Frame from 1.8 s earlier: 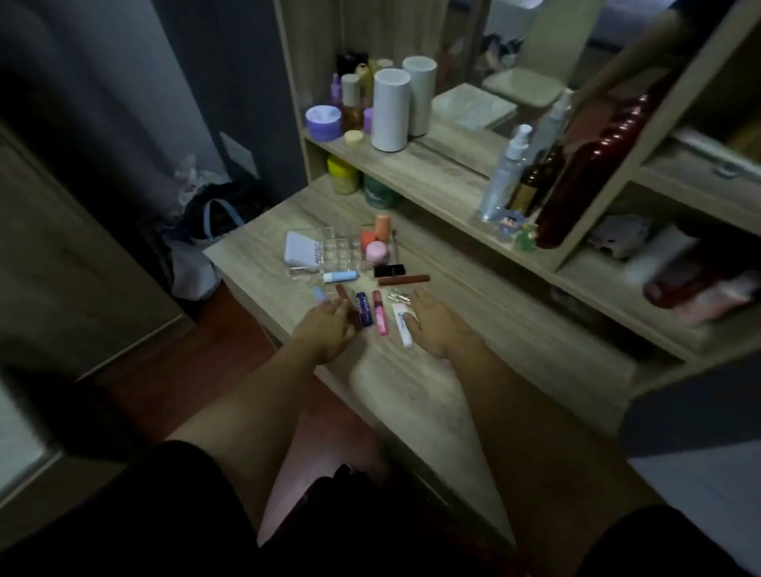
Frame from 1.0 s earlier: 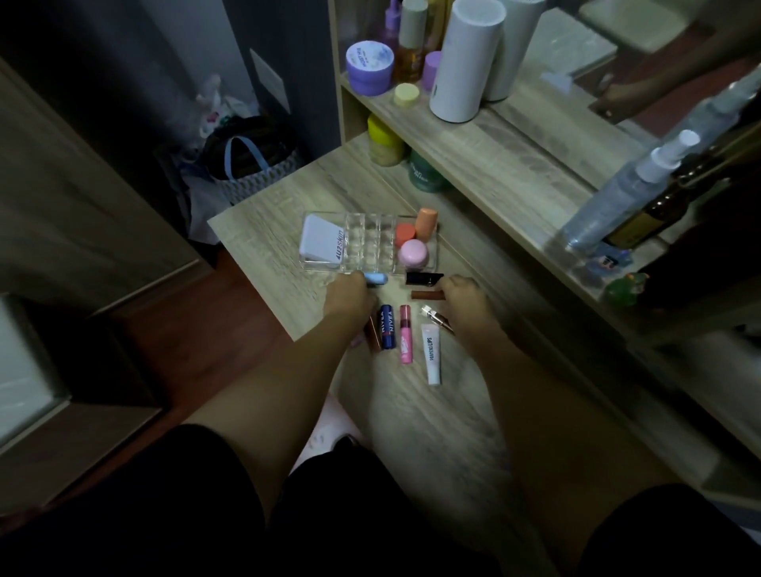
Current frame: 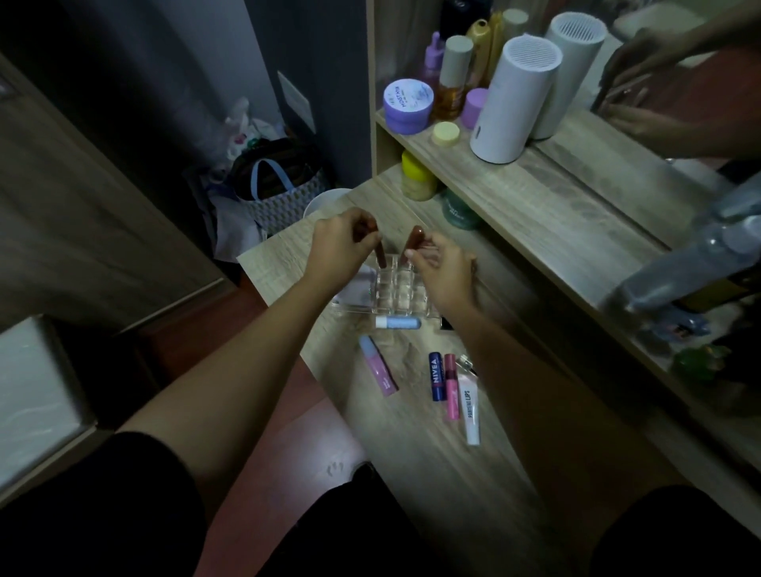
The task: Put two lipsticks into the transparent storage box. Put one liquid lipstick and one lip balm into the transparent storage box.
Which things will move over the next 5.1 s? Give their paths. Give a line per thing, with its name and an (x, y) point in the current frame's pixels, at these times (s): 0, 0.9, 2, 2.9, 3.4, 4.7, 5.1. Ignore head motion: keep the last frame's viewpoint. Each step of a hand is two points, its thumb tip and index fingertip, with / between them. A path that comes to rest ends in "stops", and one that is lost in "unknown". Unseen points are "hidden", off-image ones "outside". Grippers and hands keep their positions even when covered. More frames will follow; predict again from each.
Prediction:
pink lip gloss with blue cap: (378, 365) (378, 365) (378, 365) (372, 357) (376, 304) (381, 273) (383, 273)
lip gloss with ornate silver cap: (467, 366) (467, 366) (467, 366) (478, 371) (462, 286) (425, 258) (423, 254)
left hand: (376, 233)/(371, 225) (388, 254)/(386, 237) (423, 391)/(417, 355) (393, 375)/(385, 365) (385, 305)/(374, 295) (390, 275)/(378, 268) (391, 277)/(370, 259)
right hand: (411, 254)/(413, 239) (410, 270)/(413, 251) (493, 378)/(490, 362) (489, 385)/(485, 371) (455, 299)/(463, 274) (422, 270)/(429, 251) (433, 277)/(443, 252)

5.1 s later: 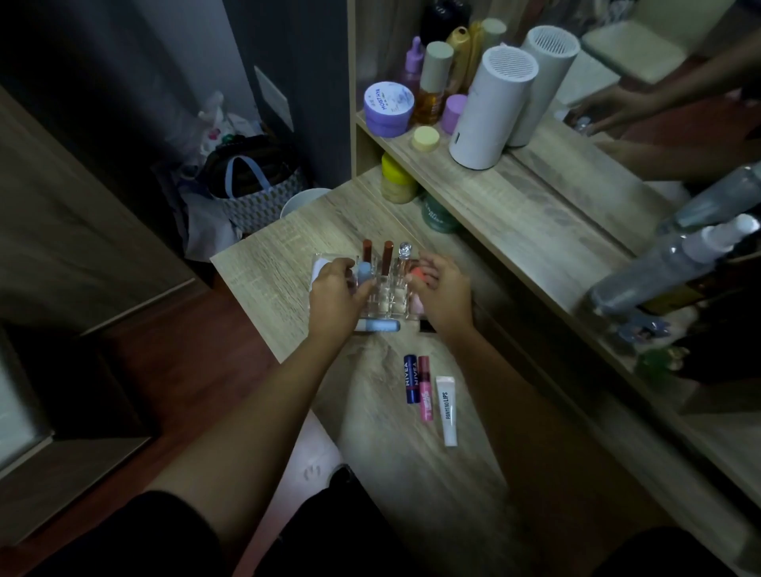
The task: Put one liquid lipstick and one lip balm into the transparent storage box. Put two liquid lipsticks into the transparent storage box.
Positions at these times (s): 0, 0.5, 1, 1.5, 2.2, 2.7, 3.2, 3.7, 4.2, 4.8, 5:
bright pink liquid lipstick: (424, 389) (424, 389) (424, 386) (424, 407) (403, 353) (374, 274) (383, 278) stops
white squeeze tube: (447, 410) (447, 410) (450, 406) (463, 408) (447, 362) (410, 288) (404, 286) (402, 284) stops
light blue lip balm: (377, 325) (377, 325) (377, 325) (377, 325) (377, 325) (377, 325) (377, 325) (377, 325) (384, 327) (369, 354) (357, 322)
dark blue Nivea lip balm: (411, 378) (411, 378) (411, 378) (411, 378) (411, 378) (411, 378) (411, 378) (411, 378) (411, 378) (410, 383) (403, 326)
left hand: (372, 280)/(351, 261) (396, 365)/(385, 353) (435, 410)/(419, 407) (437, 420)/(412, 410) (411, 371)/(403, 354) (383, 278)/(375, 269) (387, 317)/(373, 283) (378, 278)/(368, 266) (374, 328)/(377, 319) (370, 352)/(360, 347) (356, 312)/(349, 320)
right hand: (414, 281)/(423, 255) (464, 376)/(464, 356) (450, 410)/(462, 391) (461, 412)/(473, 393) (444, 369)/(449, 352) (414, 288)/(415, 276) (411, 290)/(411, 278) (413, 290)/(413, 273) (418, 342)/(420, 330) (404, 374)/(412, 362) (399, 329)/(410, 314)

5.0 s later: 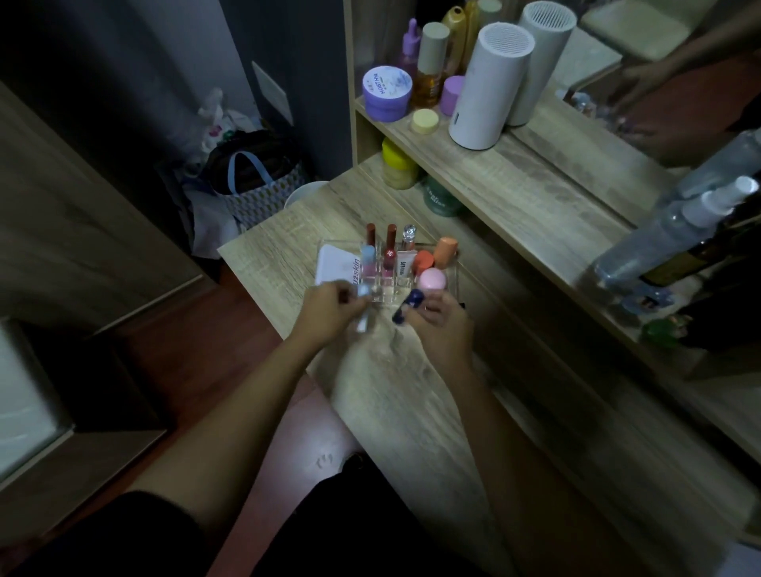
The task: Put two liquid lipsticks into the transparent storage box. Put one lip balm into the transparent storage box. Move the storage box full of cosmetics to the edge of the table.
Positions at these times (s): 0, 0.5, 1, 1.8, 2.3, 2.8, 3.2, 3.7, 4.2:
slim brown lipstick: (371, 236) (371, 236) (371, 236) (371, 236) (371, 236) (371, 236) (371, 236) (371, 236) (430, 272)
slim brown lipstick: (391, 238) (391, 238) (391, 238) (391, 238) (391, 238) (391, 238) (391, 238) (391, 240) (450, 282)
pink lip gloss with blue cap: (369, 258) (369, 258) (369, 258) (369, 258) (369, 258) (369, 258) (369, 258) (368, 260) (418, 293)
lip gloss with ornate silver cap: (409, 237) (409, 237) (409, 237) (409, 237) (409, 237) (409, 237) (409, 237) (409, 239) (469, 287)
bright pink liquid lipstick: (389, 261) (389, 261) (389, 261) (389, 261) (389, 261) (389, 261) (389, 261) (390, 262) (438, 303)
white squeeze tube: (404, 264) (404, 264) (404, 264) (404, 264) (404, 264) (404, 264) (404, 264) (406, 265) (455, 312)
light blue lip balm: (363, 306) (366, 274) (367, 282) (367, 282) (367, 282) (367, 282) (367, 282) (367, 283) (409, 318)
dark blue Nivea lip balm: (408, 307) (388, 283) (386, 282) (386, 282) (386, 282) (386, 282) (386, 282) (387, 284) (429, 323)
black lipstick: (450, 309) (450, 309) (438, 297) (418, 276) (404, 282) (404, 282) (403, 282) (404, 286) (446, 331)
transparent storage box: (386, 272) (386, 272) (386, 272) (386, 272) (386, 272) (386, 272) (386, 272) (387, 275) (433, 312)
left hand: (362, 295)/(356, 303) (367, 277)/(361, 270) (364, 292)/(355, 281) (379, 354)/(367, 317) (379, 354)/(368, 318) (377, 350)/(365, 316) (345, 305)/(313, 283) (352, 298)/(332, 255) (394, 329)/(392, 275)
right hand: (404, 310)/(415, 296) (387, 294)/(391, 275) (420, 309)/(421, 289) (420, 283)/(425, 268) (410, 290)/(414, 276) (410, 295)/(420, 269) (413, 313)/(451, 268) (421, 302)/(439, 270) (462, 363)/(502, 330)

